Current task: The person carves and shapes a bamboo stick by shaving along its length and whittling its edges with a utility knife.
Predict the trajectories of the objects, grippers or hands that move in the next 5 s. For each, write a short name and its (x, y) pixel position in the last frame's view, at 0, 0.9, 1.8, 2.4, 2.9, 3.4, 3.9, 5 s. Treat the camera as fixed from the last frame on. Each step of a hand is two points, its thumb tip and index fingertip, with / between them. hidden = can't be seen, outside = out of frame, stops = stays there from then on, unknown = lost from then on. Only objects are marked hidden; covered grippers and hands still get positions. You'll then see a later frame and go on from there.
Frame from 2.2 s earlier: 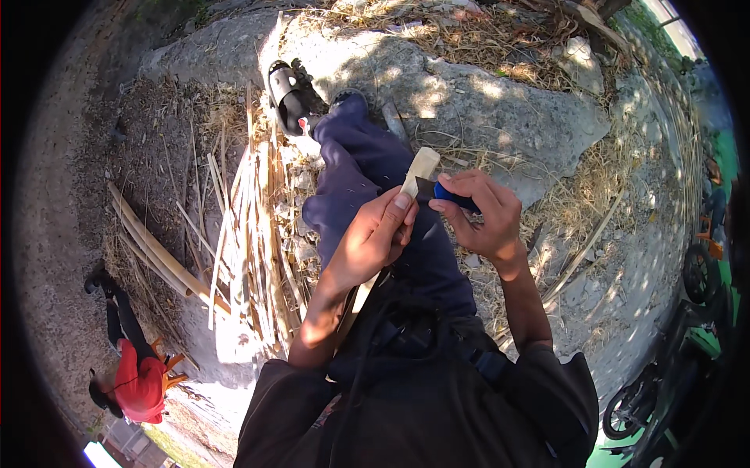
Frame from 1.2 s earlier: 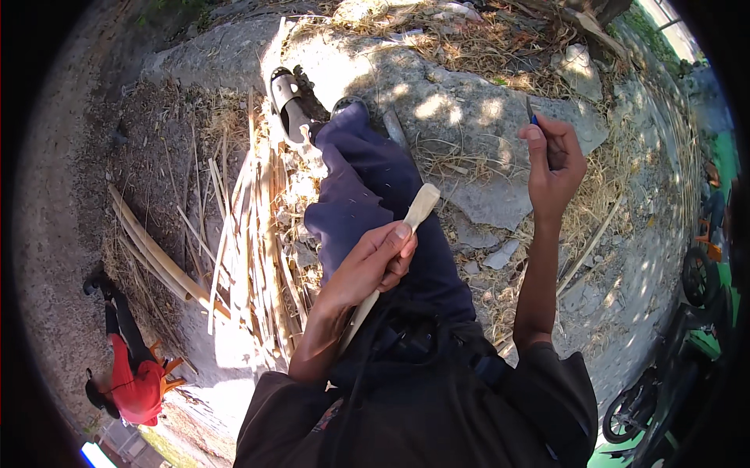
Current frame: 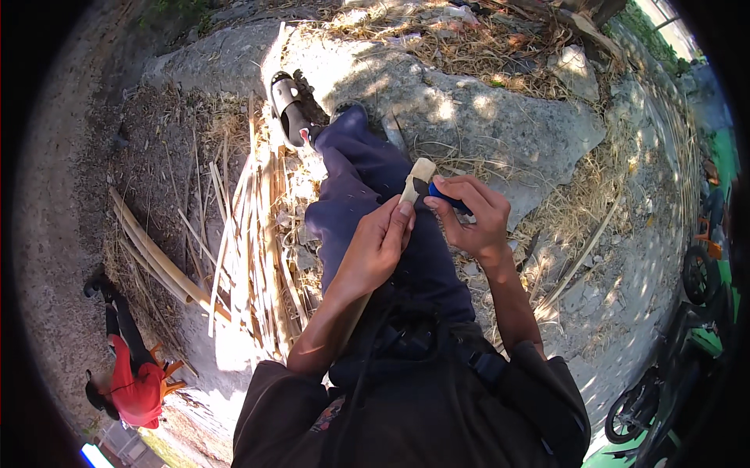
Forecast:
flat carved bamboo stick: (377, 260) (368, 275) (344, 280) (380, 257) (376, 263) (374, 266) (374, 274) (359, 287)
blue utility knife: (446, 195) (441, 203) (528, 152) (487, 178) (475, 181) (447, 199) (492, 148) (435, 213)
left hand: (407, 203)/(409, 229) (391, 208)/(393, 237) (367, 204)/(373, 233) (410, 195)/(424, 230) (408, 206)/(411, 217) (408, 206)/(413, 220) (410, 216)/(405, 244) (395, 214)/(401, 245)
right hand: (429, 199)/(439, 183) (422, 207)/(432, 188) (525, 140)/(523, 142) (448, 169)/(445, 162) (473, 181)/(467, 163) (427, 211)/(441, 185) (480, 150)/(490, 143) (423, 222)/(423, 190)

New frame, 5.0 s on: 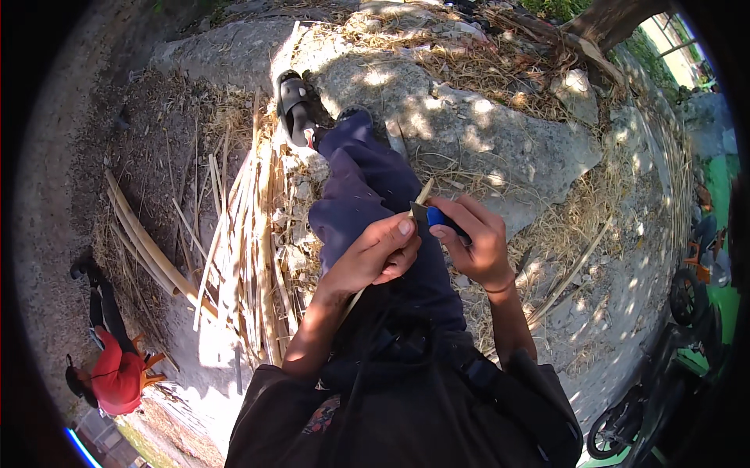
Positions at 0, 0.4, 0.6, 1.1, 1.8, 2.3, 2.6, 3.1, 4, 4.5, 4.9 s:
flat carved bamboo stick: (363, 287) (377, 275) (381, 267) (363, 286) (372, 273) (364, 277) (369, 273) (356, 310) (359, 293) (366, 281) (360, 292)
blue utility knife: (443, 220) (442, 210) (447, 204) (492, 177) (438, 204) (512, 171) (440, 213) (499, 155) (469, 217) (449, 219) (427, 235)
left hand: (405, 218)/(407, 248) (419, 221)/(417, 230) (422, 218)/(419, 222) (395, 208)/(397, 250) (412, 221)/(409, 240) (393, 221)/(400, 243) (397, 224)/(400, 245) (419, 251)/(410, 263) (418, 238)/(410, 250) (406, 232)/(404, 256) (389, 220)/(391, 253)
right hand: (431, 228)/(433, 197) (435, 218)/(439, 193) (440, 209)/(443, 186) (491, 174)/(485, 166) (427, 212)/(436, 195) (513, 169)/(505, 173) (426, 222)/(438, 203) (484, 148)/(489, 152) (449, 221)/(454, 206) (439, 230)/(438, 213) (413, 246)/(424, 226)

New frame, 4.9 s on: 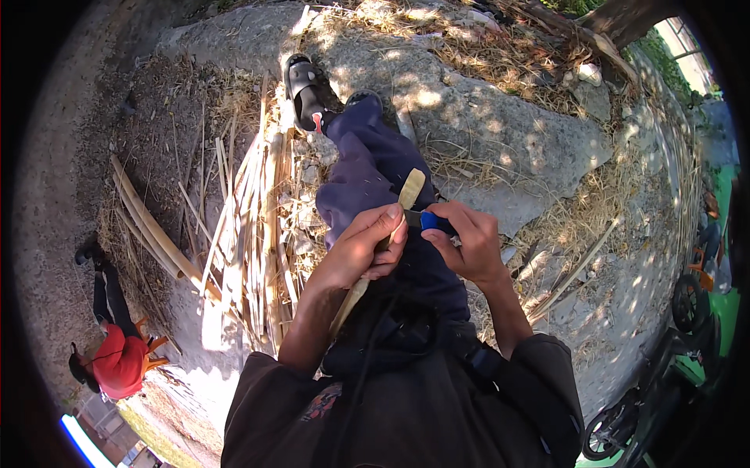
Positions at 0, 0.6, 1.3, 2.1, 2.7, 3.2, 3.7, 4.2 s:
flat carved bamboo stick: (364, 278) (363, 280) (377, 257) (378, 244) (379, 248) (382, 251) (381, 247) (372, 250)
blue utility knife: (435, 222) (428, 214) (462, 190) (446, 174) (452, 181) (472, 189) (451, 186) (455, 185)
left hand: (397, 206)/(398, 240) (392, 206)/(386, 241) (406, 205)/(408, 235) (390, 201)/(401, 236) (399, 203)/(407, 234) (410, 215)/(410, 235) (410, 217)/(409, 233) (399, 205)/(401, 230)
right hand: (421, 232)/(433, 213) (410, 225)/(428, 202) (442, 198)/(453, 181) (450, 169)/(440, 173) (452, 174)/(449, 187) (453, 196)/(459, 171) (438, 194)/(449, 172) (440, 193)/(451, 167)

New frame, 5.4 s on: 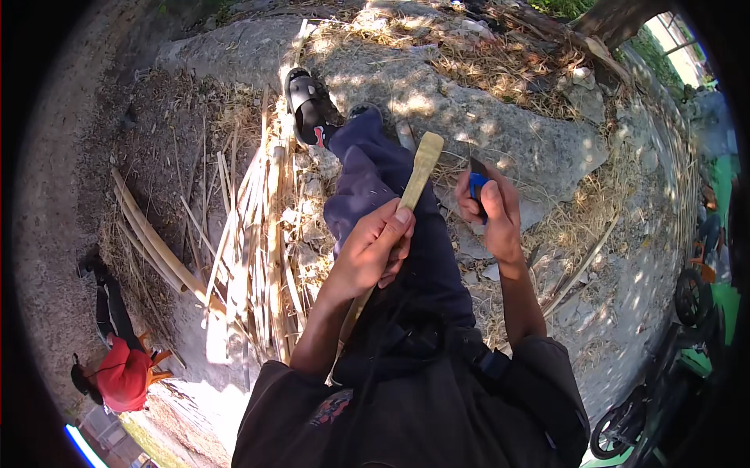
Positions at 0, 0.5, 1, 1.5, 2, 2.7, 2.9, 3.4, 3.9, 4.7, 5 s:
flat carved bamboo stick: (380, 257) (309, 201) (370, 88) (398, 87) (411, 109) (402, 95) (401, 97) (395, 105) (403, 108) (399, 105) (401, 95)
blue utility knife: (478, 187) (505, 185) (473, 237) (467, 248) (432, 289) (431, 281) (433, 273) (437, 263) (445, 273) (459, 231) (479, 220)
left hand: (406, 207)/(409, 235) (422, 194)/(404, 179) (264, 42)/(333, 27) (389, 30)/(398, 45) (398, 50)/(406, 69) (388, 43)/(400, 64) (386, 52)/(403, 65) (386, 52)/(399, 62) (384, 51)/(404, 61) (388, 55)/(400, 65) (389, 43)/(405, 55)
right hand: (467, 199)/(448, 192) (481, 176)/(470, 174) (461, 226)/(447, 220) (449, 254)/(436, 245) (417, 310)/(424, 281) (409, 302)/(427, 275) (412, 291)/(431, 268) (421, 271)/(447, 258) (425, 286)/(445, 268) (441, 233)/(459, 232) (476, 216)/(459, 209)

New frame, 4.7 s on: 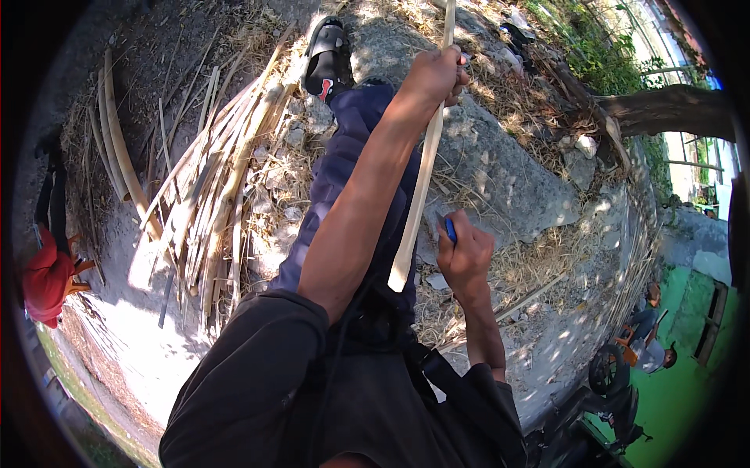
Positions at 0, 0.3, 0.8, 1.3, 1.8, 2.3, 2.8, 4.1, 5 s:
flat carved bamboo stick: (442, 94) (450, 86) (453, 18) (425, 3) (432, 14) (460, 20) (502, 77) (477, 32) (510, 14)
blue utility knife: (450, 230) (479, 229) (464, 227) (436, 219) (439, 226) (474, 230) (512, 219) (488, 87) (530, 59)
orange plastic stool: hidden hidden hidden hidden hidden (379, 271) (379, 271) (379, 271) (299, 316)
left hand: (458, 46)/(463, 60) (467, 37)/(473, 54) (457, 15)/(471, 34) outside outside/(463, 8) outside (526, 73)/(521, 66) (246, 210)/(239, 202) (275, 242)/(266, 237)
right hand: (434, 226)/(448, 232) (481, 224)/(462, 211) (429, 219)/(432, 219) (391, 210)/(406, 212) (407, 225)/(421, 207) (432, 232)/(447, 209) (472, 210)/(480, 194) (477, 81)/(473, 83) (521, 55)/(513, 56)

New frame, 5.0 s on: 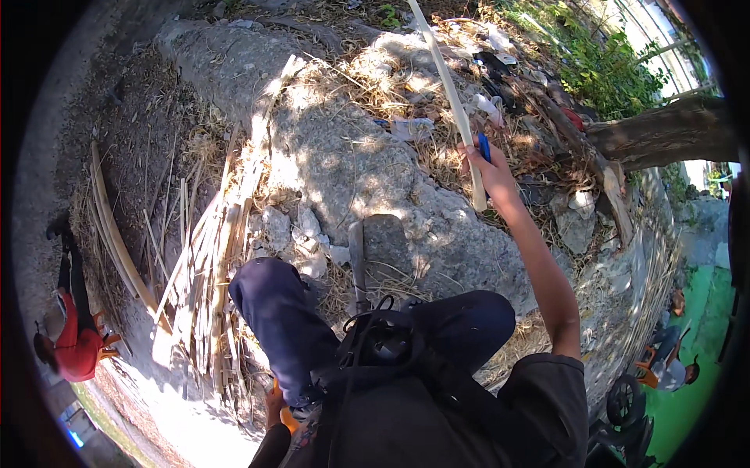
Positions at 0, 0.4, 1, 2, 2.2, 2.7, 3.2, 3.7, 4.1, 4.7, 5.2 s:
flat carved bamboo stick: (448, 82) (451, 112) (335, 144) (271, 196) (279, 209) (308, 227) (310, 235) (300, 239) (274, 236) (222, 204) (183, 274)
blue utility knife: (484, 147) (478, 161) (380, 229) (322, 284) (326, 291) (340, 303) (314, 353) (312, 343) (333, 332) (380, 298) (285, 241)
orange plastic stool: (286, 413) (268, 408) hidden hidden hidden hidden hidden hidden hidden hidden hidden
left hand: (261, 353)/(254, 347) (271, 398)/(263, 394) (283, 130)/(330, 127) (263, 180)/(287, 193) (272, 184)/(301, 199) (319, 194)/(328, 223) (314, 199)/(316, 226) (305, 206)/(311, 230) (268, 199)/(281, 230) (226, 214)/(261, 223) (217, 290)/(206, 259)
right hand: (469, 147)/(459, 147) (464, 161)/(454, 161) (352, 223)/(343, 215) (293, 281)/(302, 257) (297, 297)/(305, 263) (306, 308)/(319, 279) (300, 364)/(314, 338) (303, 353)/(309, 330) (302, 340)/(316, 314) (363, 282)/(357, 267) (262, 230)/(271, 228)

